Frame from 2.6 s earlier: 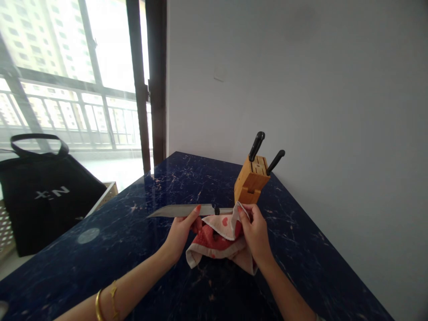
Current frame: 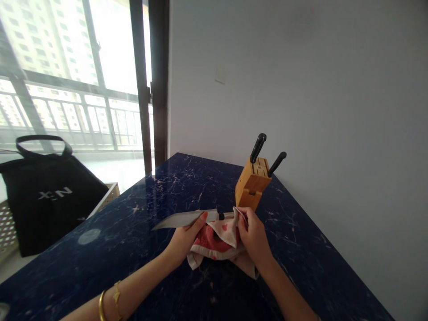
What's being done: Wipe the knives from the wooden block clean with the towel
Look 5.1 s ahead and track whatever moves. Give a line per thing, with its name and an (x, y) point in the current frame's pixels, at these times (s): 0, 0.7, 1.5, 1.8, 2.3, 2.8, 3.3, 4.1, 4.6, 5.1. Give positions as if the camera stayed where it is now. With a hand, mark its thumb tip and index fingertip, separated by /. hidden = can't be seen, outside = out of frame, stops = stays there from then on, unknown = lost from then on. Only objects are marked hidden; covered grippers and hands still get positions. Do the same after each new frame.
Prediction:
large knife with steel and black handle: (203, 217) (196, 208) (197, 206) (205, 211) (205, 206) (282, 178) (300, 146) (271, 143) (277, 141) (275, 143)
left hand: (207, 215)/(206, 230) (196, 205)/(195, 223) (194, 202)/(201, 213) unknown
right hand: (241, 217)/(235, 210) (239, 210)/(238, 212) (231, 215)/(228, 214) (239, 215)/(232, 209) (246, 209)/(238, 204) (299, 184)/(309, 185) (323, 118)/(339, 123) (276, 113)/(285, 114) (283, 111)/(291, 113) (281, 116)/(288, 123)

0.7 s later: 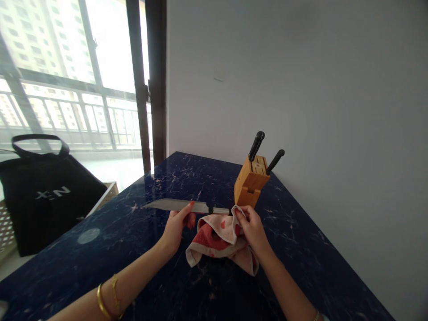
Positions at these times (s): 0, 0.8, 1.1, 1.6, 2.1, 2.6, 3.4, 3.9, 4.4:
large knife with steel and black handle: (194, 207) (195, 205) (203, 209) (203, 205) (279, 175) (296, 143) (269, 141) (274, 139) (273, 141)
red and white towel: (221, 239) (212, 243) stops
left hand: (194, 203)/(193, 222) (193, 200)/(199, 212) unknown
right hand: (237, 209)/(236, 211) (229, 213)/(226, 212) (236, 213)/(231, 207) (244, 207)/(236, 202) (296, 181)/(305, 182) (320, 115)/(335, 120) (273, 111)/(283, 112) (280, 109)/(289, 111) (279, 114)/(286, 121)

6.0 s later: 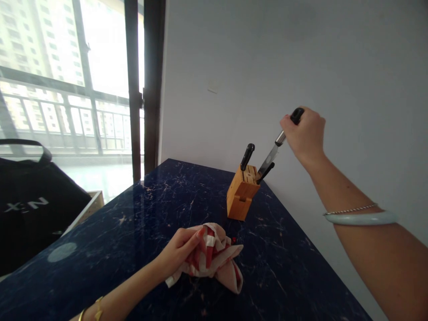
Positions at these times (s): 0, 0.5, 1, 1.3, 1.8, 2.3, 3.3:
large knife with steel and black handle: (276, 149) (259, 173) stops
small black-handled knife: (263, 177) (263, 177) (263, 177) (262, 176) (297, 143) (214, 231) (202, 220)
red and white towel: (209, 254) (208, 255) (207, 255) (208, 255) (208, 255) (202, 260) (208, 255)
left hand: (205, 232)/(210, 255) (205, 231)/(208, 254) (204, 231)/(210, 254) (206, 233)/(211, 257) (205, 232)/(210, 253) (209, 228)/(217, 244) (209, 233)/(213, 233)
right hand: (287, 117)/(289, 126) (263, 148)/(269, 156) (260, 156)/(270, 156) (257, 171)/(262, 177) (296, 132)/(289, 137) (217, 247)/(207, 233) (222, 247)/(215, 230)

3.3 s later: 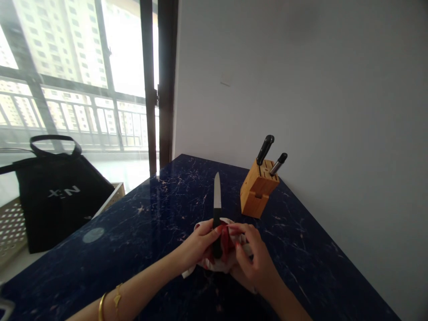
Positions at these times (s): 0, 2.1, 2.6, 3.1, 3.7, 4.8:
small black-handled knife: (217, 213) (240, 229) (239, 220) (240, 224) stops
red and white towel: (224, 250) (236, 253) (234, 254) (235, 260) stops
right hand: (238, 243)/(231, 225) (250, 223)/(248, 220) (244, 233)/(238, 221) (244, 232)/(238, 225) (243, 232)/(238, 229) (243, 233)/(239, 232)

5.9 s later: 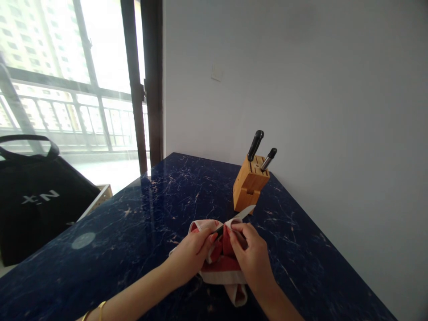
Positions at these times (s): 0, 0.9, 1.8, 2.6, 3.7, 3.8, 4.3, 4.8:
red and white towel: (223, 258) (223, 258) (223, 257) (225, 255) (234, 246) (234, 246) (238, 243) (230, 253)
left hand: (216, 235)/(227, 222) (216, 235)/(226, 224) (215, 236)/(224, 224) (216, 236)/(228, 225) (215, 237)/(216, 251) (215, 238)/(215, 252) (214, 233)/(211, 250) (214, 231)/(213, 246)
right hand: (234, 231)/(230, 230) (234, 231)/(231, 232) (232, 234)/(230, 236) (239, 227)/(236, 229) (251, 218)/(250, 218) (254, 217)/(252, 217) (262, 212)/(262, 213) (241, 228)/(239, 225)

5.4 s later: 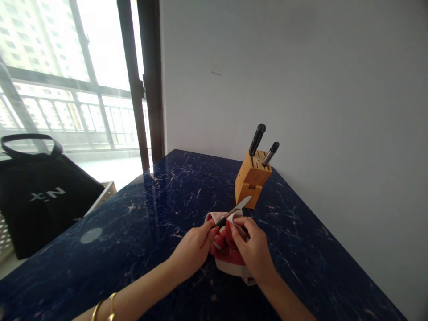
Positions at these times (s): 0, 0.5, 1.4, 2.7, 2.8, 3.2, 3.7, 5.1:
right hand: (234, 226)/(232, 227) (235, 225)/(232, 225) (235, 226)/(232, 225) (243, 221)/(241, 222) (246, 220)/(244, 219) (237, 229)/(233, 227) stops

